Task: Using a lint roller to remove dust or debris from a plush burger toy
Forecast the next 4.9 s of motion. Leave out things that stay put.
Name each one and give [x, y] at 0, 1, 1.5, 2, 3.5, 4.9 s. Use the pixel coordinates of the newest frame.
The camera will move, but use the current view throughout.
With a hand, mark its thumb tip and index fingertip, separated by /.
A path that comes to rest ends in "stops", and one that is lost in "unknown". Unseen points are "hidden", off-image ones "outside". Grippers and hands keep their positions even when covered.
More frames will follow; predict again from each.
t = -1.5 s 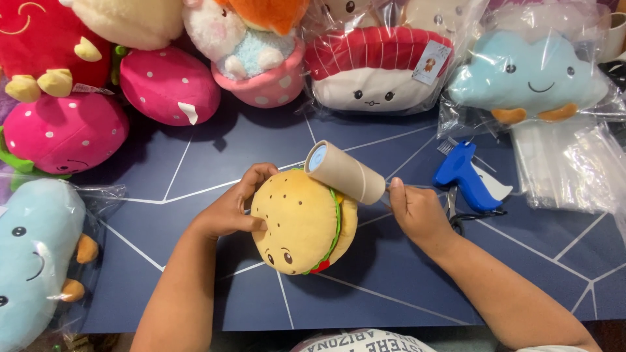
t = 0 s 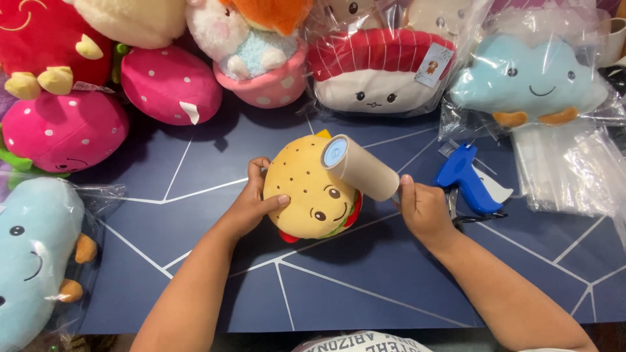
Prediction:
plush burger toy: [311, 189] [305, 191] [309, 193] [315, 202] [325, 207] [329, 200]
lint roller with blue handle: [362, 169] [340, 228] [344, 226] [352, 201] [370, 184] [349, 236]
left hand: [287, 197]/[270, 170] [271, 172]/[277, 150] [276, 177]/[279, 158] [291, 197]/[288, 168] [313, 245]/[303, 182] [323, 250]/[308, 185]
right hand: [403, 180]/[404, 211] [385, 197]/[398, 226] [390, 196]/[397, 221] [401, 190]/[414, 218] [424, 183]/[430, 211] [397, 209]/[415, 226]

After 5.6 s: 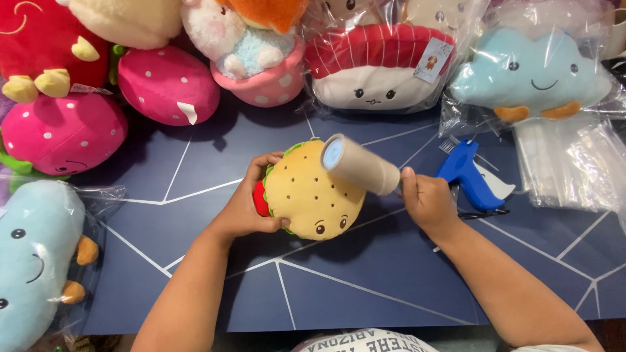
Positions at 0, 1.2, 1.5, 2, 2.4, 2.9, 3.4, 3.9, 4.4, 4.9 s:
plush burger toy: [311, 191] [310, 177] [309, 179] [308, 182] [311, 196] [302, 196] [290, 201] [286, 199] [294, 207] [287, 187]
lint roller with blue handle: [362, 166] [370, 153] [348, 203] [361, 166] [365, 156] [358, 193] [342, 201] [338, 200] [343, 173] [348, 170]
left hand: [287, 226]/[277, 163] [291, 223]/[276, 152] [298, 215]/[274, 160] [303, 231]/[285, 160] [269, 216]/[297, 195] [272, 203]/[285, 191] [270, 204]/[263, 187] [249, 195]/[272, 165] [288, 240]/[275, 161] [241, 185]/[269, 175]
right hand: [406, 173]/[413, 204] [406, 165]/[401, 207] [392, 183]/[403, 214] [402, 173]/[406, 205] [403, 168]/[405, 204] [398, 177]/[408, 211] [386, 188]/[396, 218] [382, 192]/[394, 219] [376, 197]/[360, 199] [379, 192]/[373, 193]

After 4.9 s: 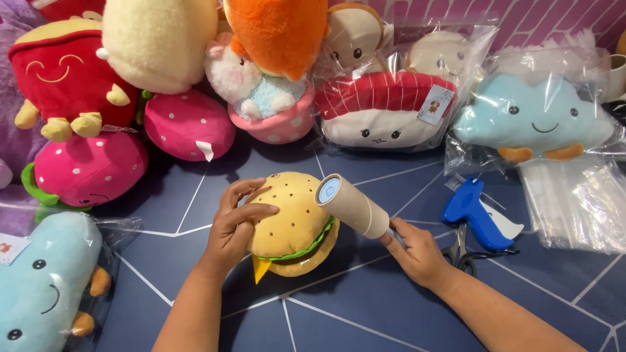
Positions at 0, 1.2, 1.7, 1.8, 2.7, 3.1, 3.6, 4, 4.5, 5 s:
plush burger toy: [292, 224] [326, 225] [329, 222] [327, 222] [337, 235] [337, 237] [336, 230] [330, 235] [336, 230] [332, 228]
lint roller with blue handle: [353, 206] [372, 204] [384, 206] [376, 234] [382, 229] [382, 207] [377, 258] [378, 237] [390, 201] [402, 200]
left hand: [248, 220]/[276, 212] [318, 261]/[303, 203] [309, 256]/[304, 203] [307, 256]/[304, 203] [315, 274]/[328, 234] [320, 282]/[328, 225] [334, 292]/[311, 209] [314, 256]/[299, 202] [318, 267]/[306, 202] [306, 237]/[294, 204]
right hand: [384, 229]/[378, 229] [409, 220]/[404, 237] [427, 208]/[431, 235] [419, 216]/[414, 234] [440, 213]/[430, 224] [429, 207]/[440, 236] [429, 225]/[424, 235] [430, 217]/[424, 231] [439, 200]/[449, 232] [452, 193]/[449, 230]

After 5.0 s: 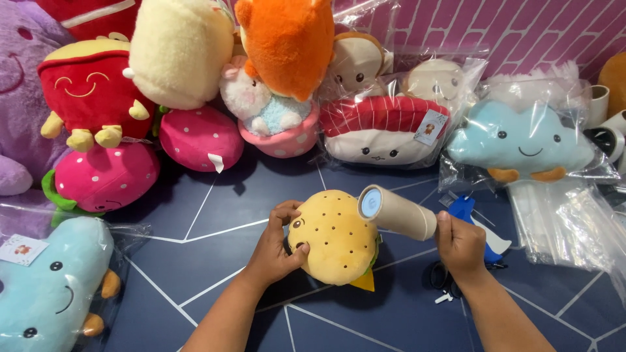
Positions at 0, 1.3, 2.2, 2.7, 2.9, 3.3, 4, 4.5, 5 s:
plush burger toy: [334, 238] [335, 206] [332, 199] [334, 203] [336, 210] [336, 212] [342, 216] [334, 208] [325, 208]
lint roller with blue handle: [398, 213] [353, 247] [344, 244] [358, 237] [372, 213] [369, 212] [358, 233] [366, 209] [369, 201]
left hand: [310, 246]/[299, 215] [332, 248]/[301, 208] [329, 243]/[296, 184] [323, 244]/[295, 192] [326, 246]/[307, 199] [326, 249]/[314, 204] [328, 251]/[310, 202] [322, 245]/[300, 193] [314, 245]/[291, 183]
right hand: [444, 209]/[441, 243] [398, 228]/[411, 253] [385, 227]/[395, 247] [404, 227]/[413, 246] [413, 218]/[418, 240] [414, 219]/[419, 238] [411, 231]/[419, 249] [410, 215]/[416, 239] [406, 212]/[409, 238]

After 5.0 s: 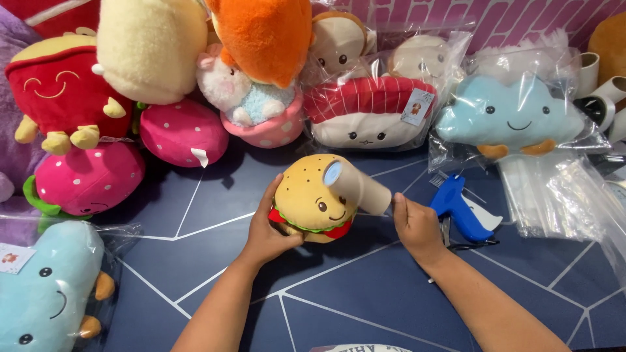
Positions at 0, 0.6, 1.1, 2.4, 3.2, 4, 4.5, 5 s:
plush burger toy: [314, 198] [318, 203] [316, 194] [334, 205] [332, 211] stops
lint roller with blue handle: [359, 188] [361, 198] [350, 210] [385, 166] [374, 185] [359, 212] [357, 216] [362, 209]
left hand: [305, 235]/[278, 175] [305, 236]/[283, 179] [305, 229]/[278, 179] [308, 228]/[305, 204] [315, 235]/[311, 216] [309, 236]/[331, 228] [308, 236]/[332, 230] [306, 238]/[306, 226]
right hand: [396, 197]/[400, 223] [398, 201]/[398, 226] [385, 210]/[391, 230] [375, 222]/[386, 195] [370, 228]/[374, 187] [368, 236]/[365, 231] stops

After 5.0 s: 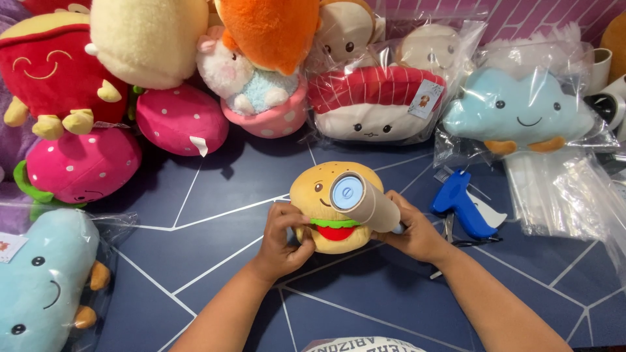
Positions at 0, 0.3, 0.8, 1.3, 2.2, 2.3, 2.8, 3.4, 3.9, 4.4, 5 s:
lint roller with blue handle: [366, 203] [392, 175] [388, 180] [396, 155] [389, 163] [383, 176] [363, 184] [355, 187] [345, 191] [350, 188] [358, 185]
left hand: [307, 232]/[308, 220] [309, 228]/[300, 182] [300, 220]/[298, 182] [310, 220]/[308, 185] [317, 225]/[326, 220] [320, 222]/[327, 218] [319, 218]/[319, 215] [328, 220]/[326, 216] [320, 216]/[319, 213] [322, 219]/[305, 207] [301, 205]/[299, 201]
right hand: [367, 234]/[365, 225] [375, 233]/[384, 216] [375, 226]/[390, 175] [379, 209]/[389, 193] [369, 231]/[397, 180] [366, 229]/[392, 180] [359, 220]/[369, 189] [363, 216]/[368, 198] [362, 216]/[367, 202] [357, 212]/[370, 196] [363, 214]/[377, 189]

